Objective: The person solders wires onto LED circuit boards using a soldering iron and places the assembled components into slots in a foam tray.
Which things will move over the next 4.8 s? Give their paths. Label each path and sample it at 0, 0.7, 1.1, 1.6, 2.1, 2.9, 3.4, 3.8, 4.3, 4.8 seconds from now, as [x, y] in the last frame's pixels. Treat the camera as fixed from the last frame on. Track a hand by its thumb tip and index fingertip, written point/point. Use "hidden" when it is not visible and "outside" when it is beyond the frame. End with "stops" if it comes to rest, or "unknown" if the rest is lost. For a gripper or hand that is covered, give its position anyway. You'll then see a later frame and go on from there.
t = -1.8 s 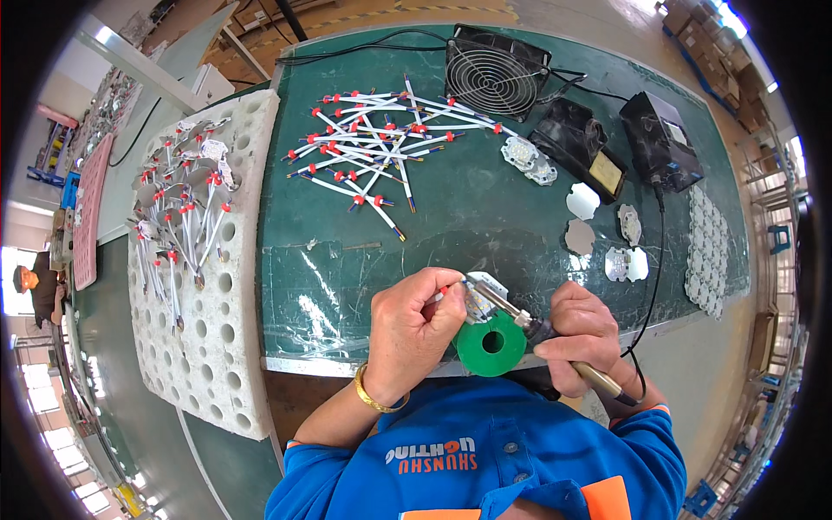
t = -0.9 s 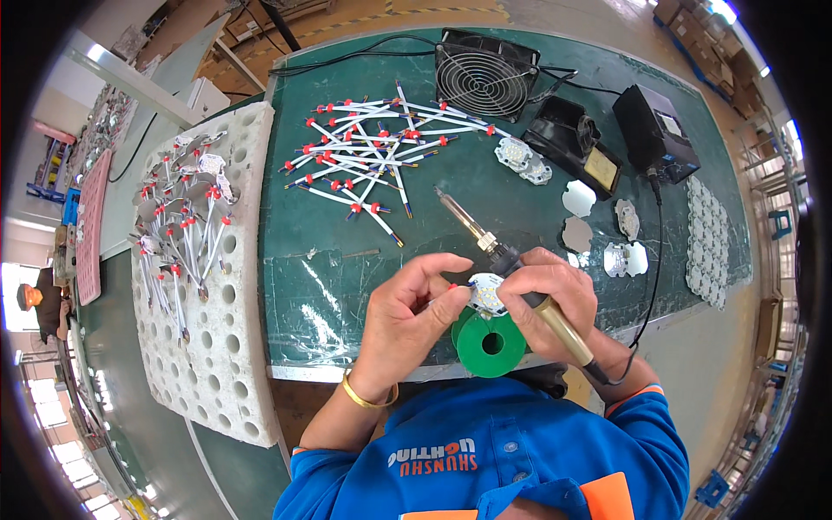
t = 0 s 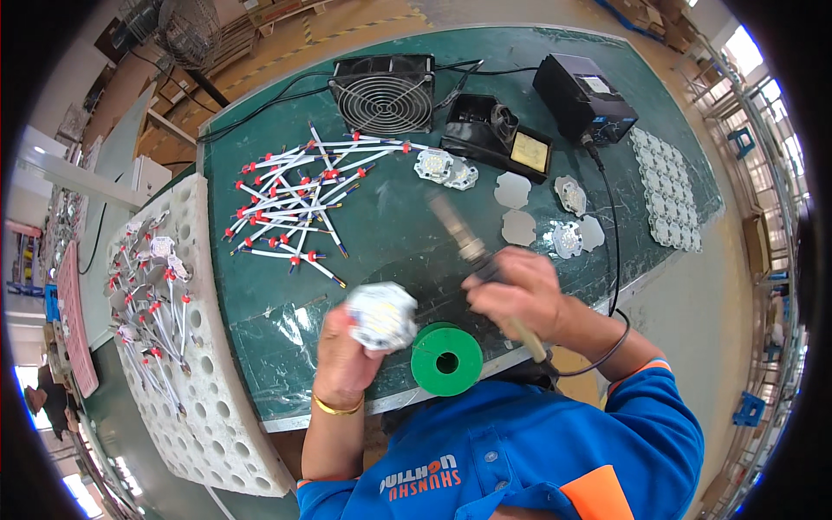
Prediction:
soldering iron: [491, 276] [525, 223] [476, 233] [471, 218] [476, 215] [478, 213] [460, 254] [474, 221] [456, 239] [454, 240]
white LED board with wire: [381, 316] [271, 294] [319, 267] [249, 277] [290, 293] [359, 269] [355, 264] [339, 282] [340, 294] [343, 291]
white LED board: [564, 238] [502, 243] [430, 270] [421, 257] [425, 249] [430, 241] [413, 283] [425, 244] [415, 262] [415, 264]
white wire with red grommet: hidden hidden hidden [301, 252] [358, 292] [413, 288] [408, 284] [404, 280] [388, 300] [387, 300]
left hand: [329, 310]/[385, 319] [308, 274]/[306, 263] [311, 271]/[308, 251] [289, 272]/[282, 256] [351, 305]/[353, 285] [413, 291]/[425, 278] [396, 287]/[410, 275] [407, 286]/[408, 268] [411, 292]/[402, 279] [412, 291]/[404, 278]
right hand: [478, 303]/[476, 291] [521, 242]/[516, 232] [452, 263]/[463, 248] [440, 256]/[456, 228] [443, 261]/[461, 220] [441, 258]/[464, 224] [433, 286]/[444, 273] [442, 256]/[462, 228] [431, 272]/[445, 247] [432, 272]/[444, 249]

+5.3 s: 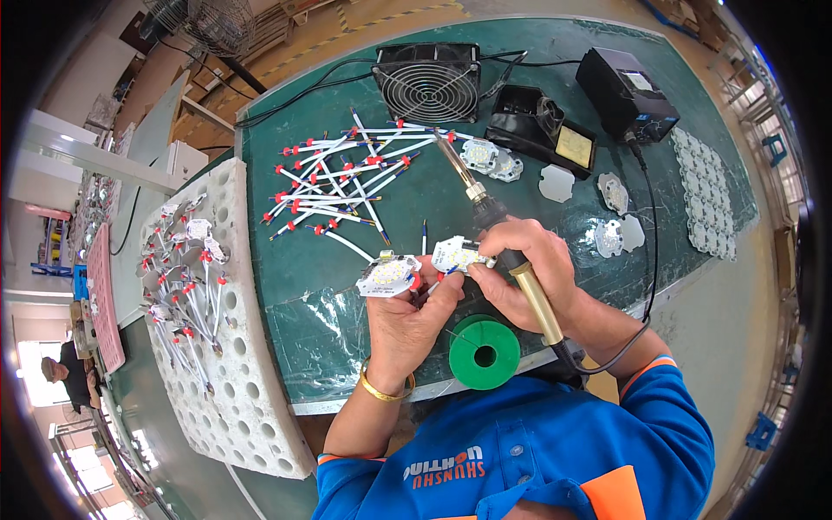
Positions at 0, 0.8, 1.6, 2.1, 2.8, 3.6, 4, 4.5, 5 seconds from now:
soldering iron: [501, 238] [565, 303] [538, 374] [532, 372] [544, 368] [558, 369] [544, 369] [546, 370] [509, 267]
white LED board with wire: [389, 276] [365, 319] [374, 333] [375, 331] [370, 317] [380, 327] [380, 335] [378, 331] [404, 315]
white LED board: [460, 256] [433, 290] [444, 303] [444, 301] [435, 288] [450, 302] [452, 307] [448, 302] [470, 303]
white wire with red grommet: [433, 285] hidden hidden hidden hidden hidden hidden hidden [440, 338]
left hand: [457, 281]/[449, 272] [432, 315]/[433, 320] [441, 330]/[444, 329] [441, 326]/[444, 333] [435, 317]/[433, 330] [444, 326]/[446, 335] [446, 331]/[447, 337] [444, 327]/[445, 337] [462, 322]/[462, 328]
right hand: [476, 267]/[489, 245] [553, 395]/[544, 334] [540, 388]/[527, 398] [531, 382]/[518, 396] [542, 374]/[530, 389] [561, 375]/[552, 388] [549, 374]/[539, 391] [552, 375]/[540, 390] [490, 304]/[490, 289]

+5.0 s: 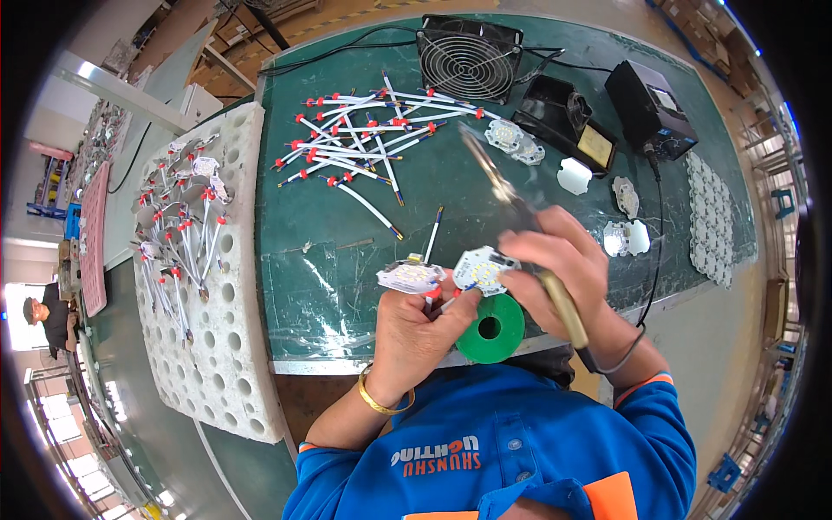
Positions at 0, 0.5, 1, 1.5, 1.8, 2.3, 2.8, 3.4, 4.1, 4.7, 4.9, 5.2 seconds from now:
soldering iron: [530, 237] [515, 248] [528, 252] [552, 274] [545, 295] [581, 305] [504, 224] [565, 230] [615, 305] [585, 333] [582, 336] [577, 334]
white LED board with wire: [411, 276] [400, 259] [405, 265] [402, 293] [387, 285] [488, 249] [430, 215] [410, 226] [428, 251] stops
white LED board: [484, 270] [478, 263] [490, 267] [485, 284] [474, 271] [475, 251] [476, 231] [466, 234] [504, 274] stops
left hand: [470, 291]/[468, 298] [455, 280]/[464, 256] [458, 278]/[469, 261] [454, 293]/[461, 282] [441, 287]/[443, 270] [480, 265]/[471, 249] [455, 249]/[453, 237] [446, 253]/[446, 238] [467, 285]/[475, 269] [465, 292]/[477, 283] stops
right hand: [505, 272]/[512, 253] [490, 267]/[497, 260] [492, 278]/[515, 274] [516, 304]/[538, 293] [507, 333]/[520, 318] [537, 267]/[550, 250] [508, 239]/[530, 204] [514, 233]/[538, 186] [619, 407]/[610, 326] [589, 347]/[581, 365] [584, 350]/[575, 369] [581, 350]/[571, 369]

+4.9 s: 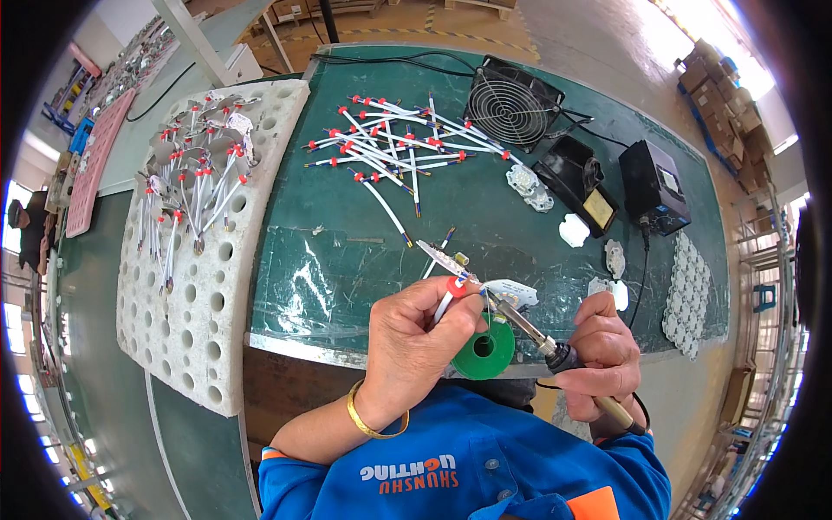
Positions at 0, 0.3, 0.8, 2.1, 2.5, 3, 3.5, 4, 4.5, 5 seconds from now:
soldering iron: [564, 359] [560, 357] [547, 361] [547, 273] [538, 272] [636, 288] [579, 307] [584, 296] [583, 293] [582, 281]
white LED board with wire: [445, 261] [446, 261] [437, 260] [447, 246] [449, 247] [348, 240] [392, 219] [434, 246] [402, 240] [349, 225]
white LED board: [510, 292] [511, 295] [501, 289] [511, 301] [495, 292] [340, 260] [381, 233] [419, 250] [393, 273] [346, 243]
white LED board: [599, 291] [599, 291] [599, 291] [599, 291] [599, 291] [602, 289] [565, 306] [567, 312] [569, 310] [559, 303]
white wire with red grommet: hidden hidden hidden [478, 305] [472, 292] [410, 324] hidden hidden hidden hidden
white wire with red grommet: [433, 264] [433, 264] [433, 264] [433, 264] [433, 264] [433, 264] [433, 264] [443, 267] [445, 258] [447, 248]
left hand: [473, 303]/[482, 294] [471, 305]/[482, 297] [467, 299]/[473, 290] [476, 288]/[485, 278] [466, 271]/[478, 289] [335, 246]/[384, 270] [429, 242]/[427, 231] [438, 278]/[430, 255] [437, 256]/[431, 248] [395, 230]/[401, 225]
right hand: [562, 374]/[557, 384] [559, 374]/[553, 383] [550, 374]/[536, 380] [524, 296]/[542, 285] [511, 283]/[531, 262] [608, 296]/[621, 287] [558, 329]/[573, 315] [562, 330]/[576, 308] [564, 320]/[573, 308] [564, 299]/[571, 295]

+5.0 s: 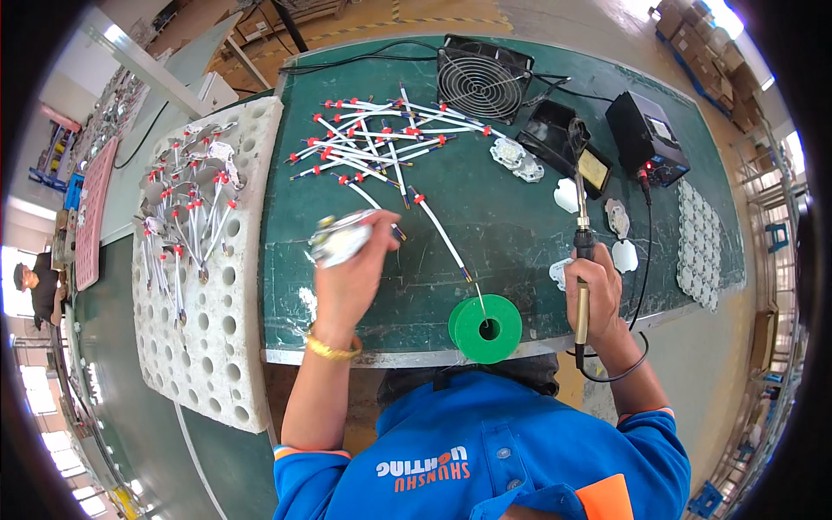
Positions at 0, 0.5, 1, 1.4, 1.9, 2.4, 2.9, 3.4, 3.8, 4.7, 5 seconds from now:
soldering iron: [584, 247] [582, 219] [577, 217] [557, 203] [563, 191] [556, 199] [555, 202] [523, 216] [516, 215] [592, 251] [576, 351]
white LED board with wire: [341, 229] [449, 198] [436, 185] [410, 207] [422, 216] [425, 213] [413, 230] [409, 244] [409, 245] [377, 282] [375, 296]
white LED board: [341, 247] [454, 221] [438, 208] [396, 224] [413, 232] [414, 229] [404, 255] [395, 271] [394, 274] [370, 317] [372, 331]
white LED board: [563, 273] [553, 246] [545, 243] [520, 223] [526, 205] [517, 212] [522, 215] [497, 231] [491, 233] [473, 250] [474, 257]
white wire with red grommet: hidden hidden hidden [431, 227] [447, 238] [438, 240] [435, 247] hidden hidden hidden hidden
white wire with red grommet: [441, 235] [434, 213] [439, 241] [452, 254] [485, 236] [488, 236] [479, 237] [455, 259] [453, 260] hidden hidden
left hand: [385, 226]/[392, 220] [431, 211]/[422, 195] [438, 203]/[445, 186] [469, 222]/[485, 213] [484, 236]/[497, 231] [485, 237]/[497, 241] [486, 241]/[488, 236] [478, 265]/[474, 246] [475, 264]/[467, 247] [456, 281]/[452, 277] [459, 286]/[455, 285]
right hand: [569, 268]/[573, 264] [563, 245]/[571, 234] [550, 245]/[566, 234] [532, 230]/[551, 219] [532, 209]/[554, 202] [524, 221]/[545, 216] [531, 216]/[550, 214] [509, 239]/[519, 228] [503, 243]/[512, 232] [562, 316]/[572, 275] [585, 421]/[567, 371]

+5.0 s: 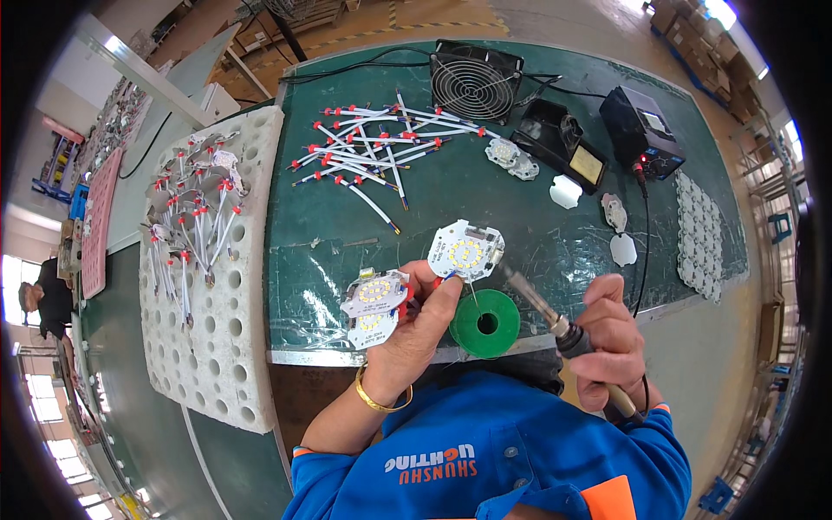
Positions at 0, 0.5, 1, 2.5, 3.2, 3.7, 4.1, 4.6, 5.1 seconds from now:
soldering iron: [573, 342] [552, 345] [546, 341] [508, 234] [518, 245] [534, 248] [568, 334] [559, 343] [559, 344]
white LED board with wire: [374, 294] [376, 296] [374, 297] [405, 259] [400, 257] [397, 277] [393, 306] stops
white LED board: [372, 328] [373, 331] [372, 332] [401, 284] [390, 278] [389, 305] [384, 340] [385, 350] [387, 348]
white LED board: [465, 251] [467, 251] [465, 247] [486, 259] [488, 261] [493, 272] [486, 287] [493, 292] [496, 294]
left hand: [455, 282]/[452, 282] [456, 284]/[452, 280] [454, 281]/[451, 275] [464, 262]/[460, 254] [463, 268]/[473, 253] [464, 277]/[469, 258] [458, 300]/[467, 279] [463, 303]/[468, 277] [464, 304]/[466, 286]
right hand: [585, 412]/[566, 363] [557, 387]/[548, 368] [548, 380]/[545, 364] [497, 261]/[497, 249] [492, 267]/[505, 265] [507, 276]/[526, 265] [570, 362]/[568, 356] [564, 357]/[557, 368] [564, 355]/[554, 371]

